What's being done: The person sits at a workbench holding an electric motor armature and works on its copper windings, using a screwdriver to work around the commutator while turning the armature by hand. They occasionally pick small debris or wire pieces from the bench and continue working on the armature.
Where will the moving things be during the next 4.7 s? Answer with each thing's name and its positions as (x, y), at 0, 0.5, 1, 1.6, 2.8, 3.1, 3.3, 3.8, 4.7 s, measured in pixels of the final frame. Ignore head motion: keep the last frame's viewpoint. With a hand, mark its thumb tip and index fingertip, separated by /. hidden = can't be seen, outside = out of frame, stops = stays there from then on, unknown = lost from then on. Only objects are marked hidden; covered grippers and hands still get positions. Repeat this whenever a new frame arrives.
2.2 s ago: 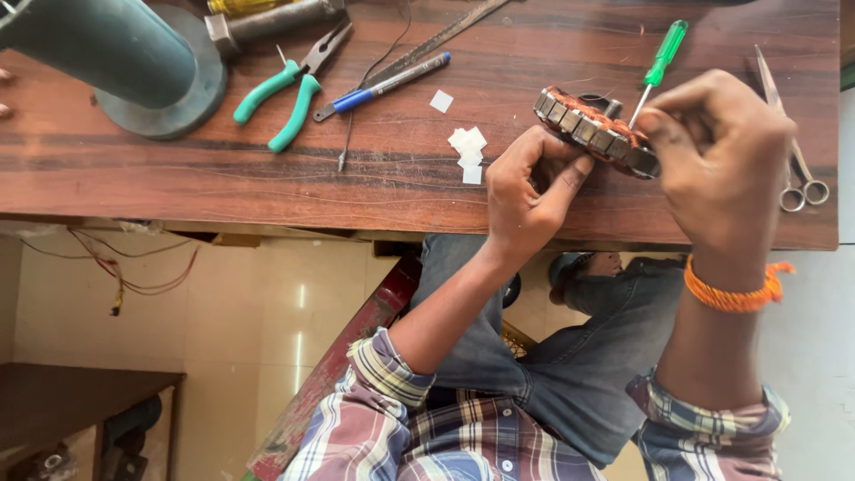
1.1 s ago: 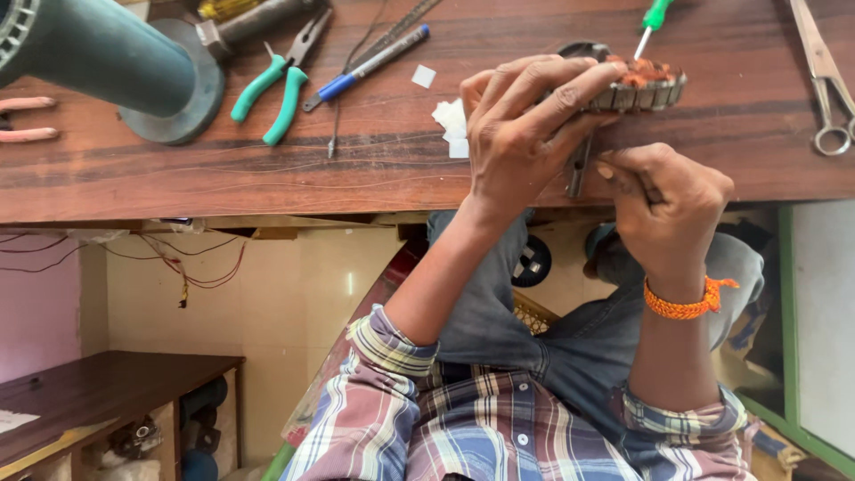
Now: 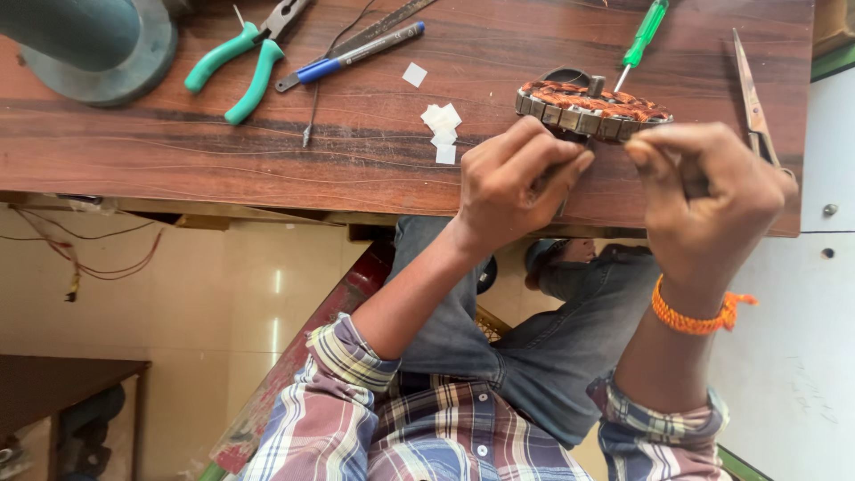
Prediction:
left hand: (589, 154)/(571, 154) (594, 150)/(581, 153) (610, 156)/(624, 113) (599, 145)/(634, 95) (585, 162)/(591, 154) (590, 144)/(570, 148) (592, 140)/(577, 142) (620, 157)/(637, 116) (604, 168)/(614, 163)
right hand: (641, 131)/(655, 141) (637, 64)/(654, 71) (666, 130)/(690, 125) (608, 156)/(623, 155) (621, 179)/(629, 182) (635, 113)/(649, 116) (618, 80)/(628, 77) (683, 120)/(690, 115) (632, 185)/(643, 189)

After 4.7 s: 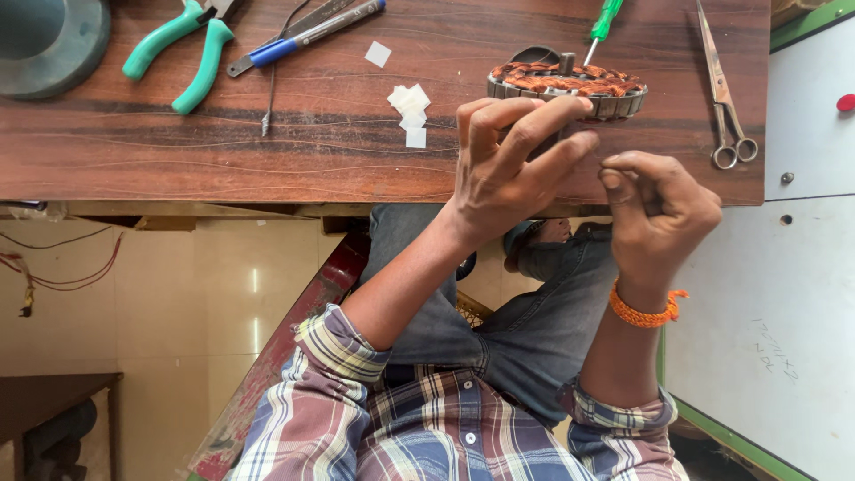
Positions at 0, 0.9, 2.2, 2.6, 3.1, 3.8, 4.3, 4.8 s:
left hand: (576, 146)/(586, 140) (571, 120)/(564, 117) (566, 123)/(552, 125) (564, 119)/(554, 116) (568, 123)/(555, 123) (580, 129)/(584, 119) (572, 121)/(572, 127) (583, 137)/(572, 135)
right hand: (604, 162)/(615, 165) (639, 81)/(658, 85) (619, 129)/(629, 132) (592, 51)/(601, 51) (640, 86)/(657, 86) (630, 39)/(635, 34) (630, 157)/(632, 147) (608, 169)/(615, 164)

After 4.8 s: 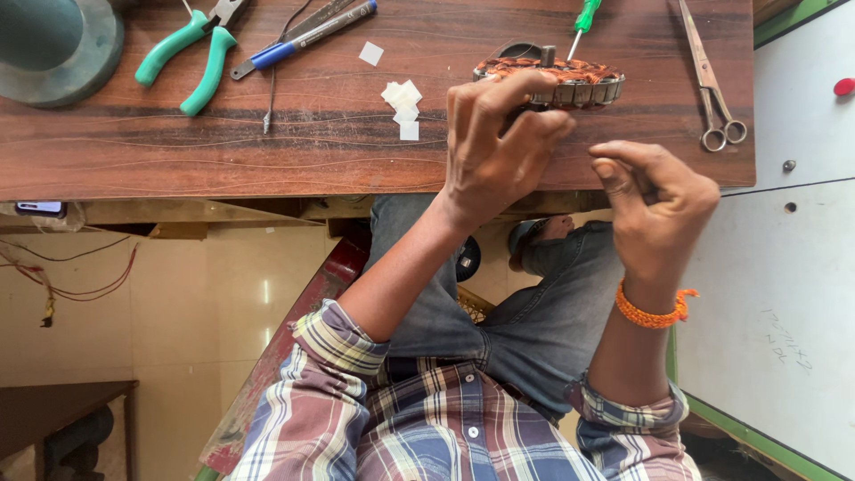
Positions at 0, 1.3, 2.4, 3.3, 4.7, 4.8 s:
left hand: (571, 125)/(559, 122) (547, 110)/(544, 109) (550, 115)/(534, 124) (549, 110)/(543, 108) (552, 123)/(537, 125) (549, 118)/(535, 120)
right hand: (598, 156)/(605, 150) (597, 112)/(607, 117) (593, 114)/(608, 111) (612, 110)/(627, 111) (587, 144)/(595, 146) (593, 118)/(601, 118)

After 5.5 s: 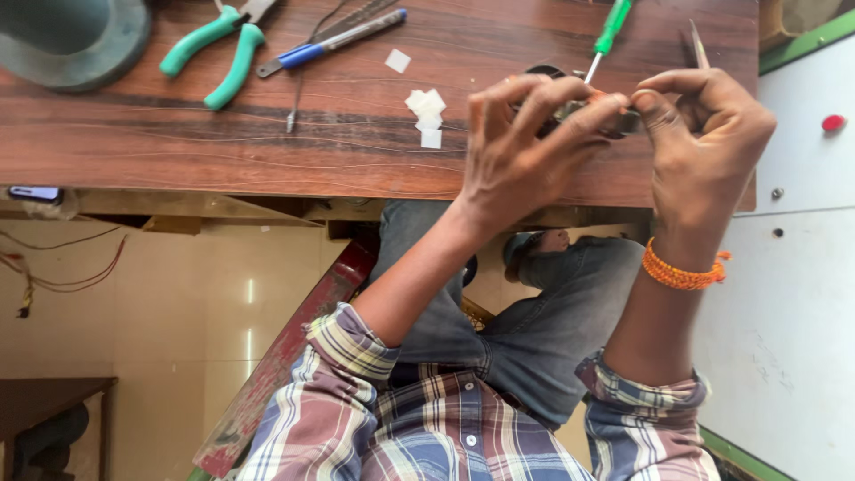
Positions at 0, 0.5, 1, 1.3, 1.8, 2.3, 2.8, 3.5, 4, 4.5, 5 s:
left hand: (602, 143)/(618, 101) (588, 137)/(601, 93) (592, 150)/(582, 146) (573, 132)/(556, 136) (582, 137)/(572, 129) (586, 135)/(590, 107) (586, 148)/(597, 142) (578, 158)/(571, 159) (566, 140)/(552, 145) (555, 141)/(540, 147) (563, 132)/(552, 135)
right hand: (633, 93)/(646, 90) (597, 139)/(609, 141) (597, 172)/(606, 172) (609, 131)/(617, 137) (609, 64)/(615, 64) (608, 138)/(624, 136) (586, 167)/(598, 165) (632, 133)/(649, 138) (615, 89)/(631, 92) (599, 54)/(619, 66) (626, 123)/(642, 126)

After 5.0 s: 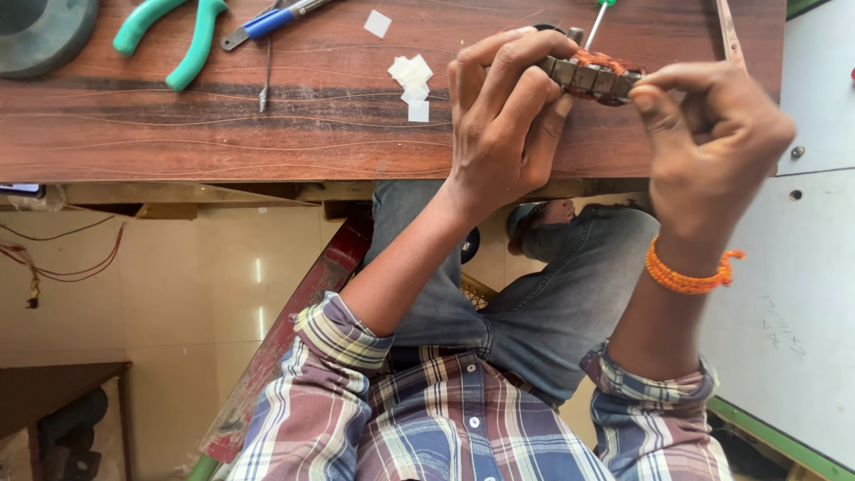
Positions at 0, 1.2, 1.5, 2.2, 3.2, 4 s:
left hand: (564, 96)/(552, 100) (550, 104)/(554, 97) (588, 125)/(588, 122) (568, 102)/(552, 107) (560, 103)/(555, 100) (558, 109)/(551, 112)
right hand: (635, 82)/(653, 85) (563, 139)/(571, 137) (575, 154)/(585, 151) (594, 20)/(602, 18) (594, 130)/(599, 135) (613, 92)/(626, 99)

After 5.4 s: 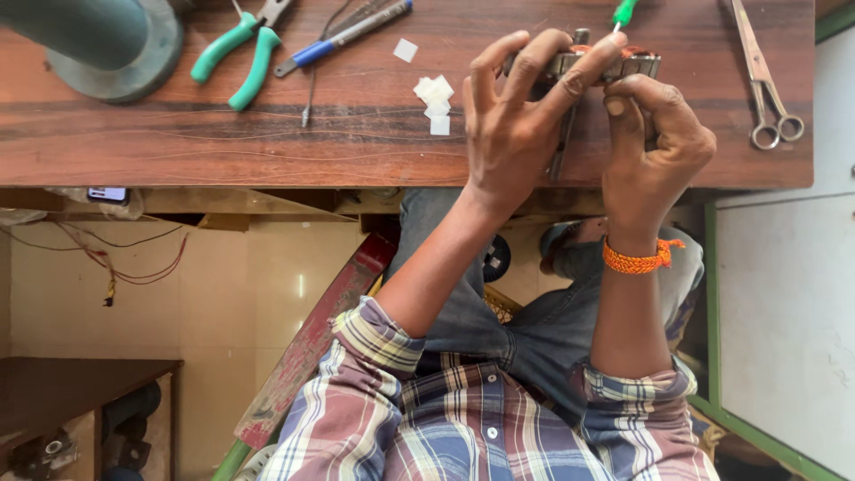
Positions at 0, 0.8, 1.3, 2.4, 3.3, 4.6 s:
left hand: (567, 81)/(610, 46) (584, 119)/(613, 92) (585, 96)/(569, 97) (598, 96)/(605, 48) (570, 91)/(553, 97) (580, 92)/(578, 76)
right hand: (613, 93)/(615, 95) (606, 141)/(612, 131) (626, 97)/(641, 98) (620, 117)/(631, 120) (614, 41)/(629, 51) outside

